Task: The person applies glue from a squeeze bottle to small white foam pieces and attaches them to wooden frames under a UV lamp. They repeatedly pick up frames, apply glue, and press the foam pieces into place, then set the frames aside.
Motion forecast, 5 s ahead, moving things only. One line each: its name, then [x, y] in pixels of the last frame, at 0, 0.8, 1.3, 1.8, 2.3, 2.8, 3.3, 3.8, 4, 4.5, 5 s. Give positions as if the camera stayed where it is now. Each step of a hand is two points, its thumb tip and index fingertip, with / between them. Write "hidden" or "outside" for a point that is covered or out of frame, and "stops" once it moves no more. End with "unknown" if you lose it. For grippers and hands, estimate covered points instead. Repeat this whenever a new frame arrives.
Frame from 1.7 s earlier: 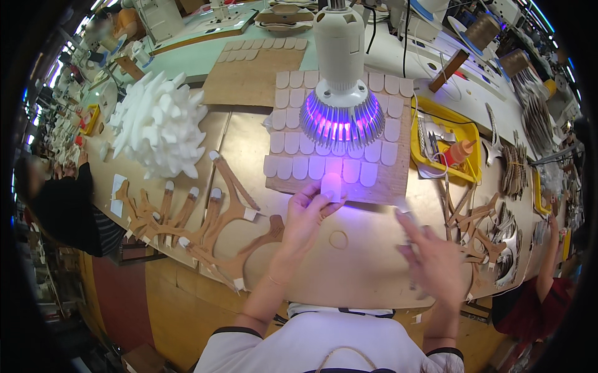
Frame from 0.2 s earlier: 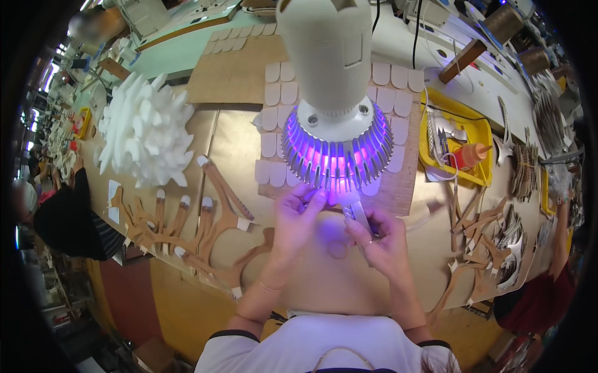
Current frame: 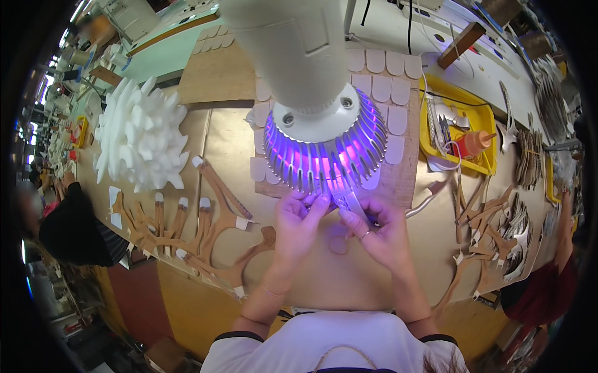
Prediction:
left hand: [323, 195]/[326, 187] [325, 201]/[322, 179] [326, 200]/[323, 179] [328, 202]/[326, 179] [329, 202]/[328, 181] [326, 203]/[328, 184] [318, 199]/[324, 177] [328, 205]/[319, 174] [328, 204]/[326, 180] [327, 206]/[316, 175] [335, 202]/[317, 173]
right hand: [344, 216]/[346, 214] [345, 219]/[348, 217] [346, 219]/[347, 215] [346, 220]/[347, 217] [347, 221]/[348, 218] [348, 223]/[348, 219] [347, 224]/[347, 220] stops

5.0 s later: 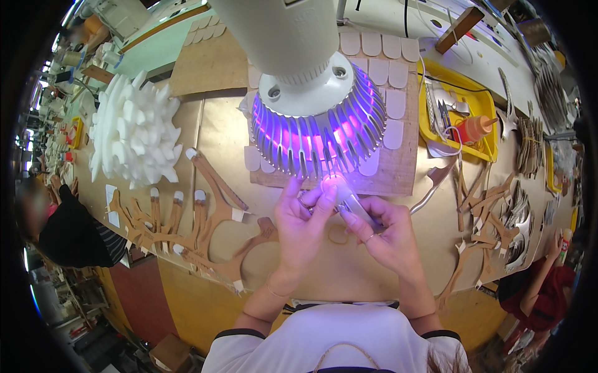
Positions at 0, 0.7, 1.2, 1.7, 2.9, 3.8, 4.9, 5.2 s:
silver and tan branched sandal strap: [364, 214] [358, 219] [357, 219] [360, 216] [333, 252] [513, 314] [506, 124] [574, 200]
small white rounded foam tab: [335, 186] [335, 187] [337, 187] [335, 186] [303, 233] [520, 275] [498, 78] hidden
left hand: [332, 189]/[313, 161] [329, 190]/[316, 164] [337, 190]/[327, 165] [341, 189]/[344, 181] [306, 228]/[307, 221] [345, 255]/[358, 240] [367, 238]/[366, 230] [366, 238]/[366, 231]
right hand: [347, 217]/[347, 214] [351, 212]/[343, 212] [354, 211]/[346, 211] [353, 212]/[347, 213] [333, 261]/[344, 250] [521, 308]/[514, 290] [508, 93]/[505, 97] unknown

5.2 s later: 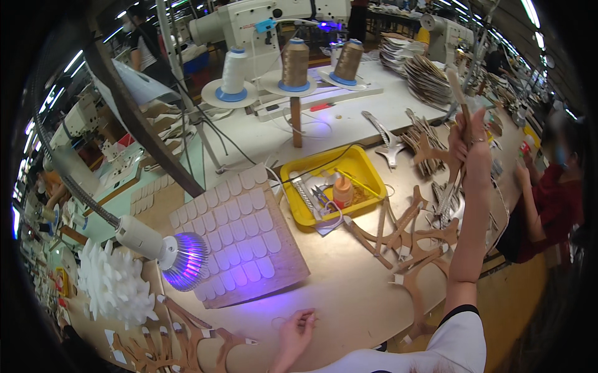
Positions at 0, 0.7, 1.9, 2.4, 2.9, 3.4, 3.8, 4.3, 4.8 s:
silver and tan branched sandal strap: [455, 159] [342, 280] [336, 292] [418, 153] [385, 171] [366, 182] [353, 185] stops
small white rounded foam tab: [454, 82] [328, 168] [359, 176] [384, 92] [338, 155] [338, 156] hidden hidden hidden
left hand: [313, 317]/[312, 312] [288, 328]/[262, 277] [278, 314]/[251, 279] [318, 318]/[307, 296] [295, 316]/[283, 298] [292, 318]/[290, 305] [220, 322]/[217, 313] [192, 359]/[185, 357] [210, 372]/outside
right hand: [473, 111]/[451, 124] [382, 164]/[367, 200] [411, 176]/[392, 210] [413, 112]/[411, 119] [340, 160]/[354, 159] [363, 158]/[364, 146] [366, 231]/[363, 224] [286, 331]/[283, 321] [275, 359]/[268, 348]

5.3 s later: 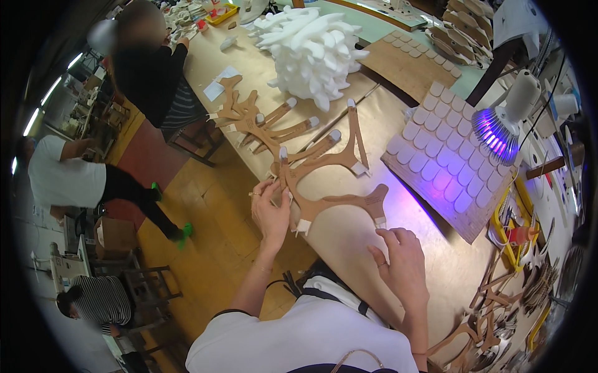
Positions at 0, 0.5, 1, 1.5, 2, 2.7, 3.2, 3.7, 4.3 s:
silver and tan branched sandal strap: [306, 208] [381, 206] [472, 297] [483, 290] [467, 252] [468, 244] [465, 231] [499, 265] [460, 225]
small white rounded foam tab: [462, 202] [462, 202] [462, 202] [462, 202] [452, 201] [452, 206] [467, 194] [447, 173] [441, 179]
left hand: [284, 191]/[276, 181] [376, 222]/[376, 210] [422, 281]/[444, 267] [449, 202]/[453, 191] [438, 211]/[445, 207] [434, 201]/[443, 202] [450, 200]/[454, 188] [441, 173]/[445, 171] [433, 172]/[436, 167]
right hand: [375, 248]/[382, 233] [384, 240]/[408, 201] [494, 289]/[480, 278] [484, 275]/[482, 269] [471, 218]/[464, 217] [473, 216]/[467, 217] [464, 202]/[467, 193] [495, 233]/[501, 228] [452, 192]/[455, 188]

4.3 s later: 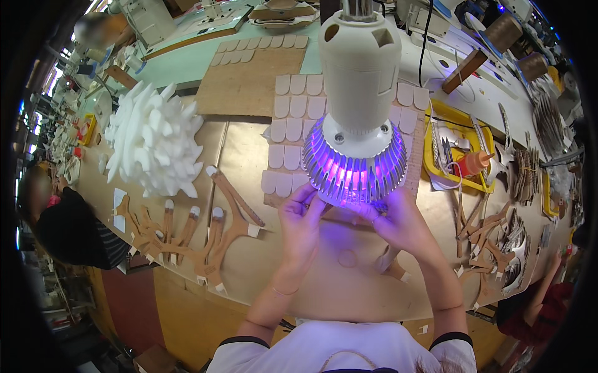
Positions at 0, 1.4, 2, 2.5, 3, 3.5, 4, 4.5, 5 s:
silver and tan branched sandal strap: [389, 219] [393, 230] [393, 226] [394, 227] [390, 227] [390, 220] [388, 216] stops
left hand: [322, 194]/[323, 186] [329, 203]/[327, 198] [331, 201]/[329, 194] [334, 207]/[333, 201] [332, 207]/[324, 194] [335, 207]/[335, 199] [330, 206]/[318, 197] [331, 208]/[319, 194] [336, 203]/[322, 200]

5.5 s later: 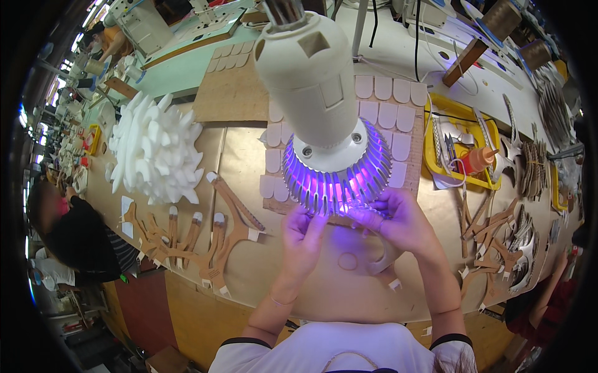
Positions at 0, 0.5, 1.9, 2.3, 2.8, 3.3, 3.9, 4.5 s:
silver and tan branched sandal strap: [380, 215] [380, 220] [381, 226] stops
left hand: [321, 215]/[322, 199] [330, 214]/[331, 204] [330, 217]/[328, 199] [338, 218]/[325, 198] [338, 220]/[326, 192] stops
right hand: [355, 214]/[351, 205] [355, 214]/[351, 213] [358, 218]/[354, 214] stops

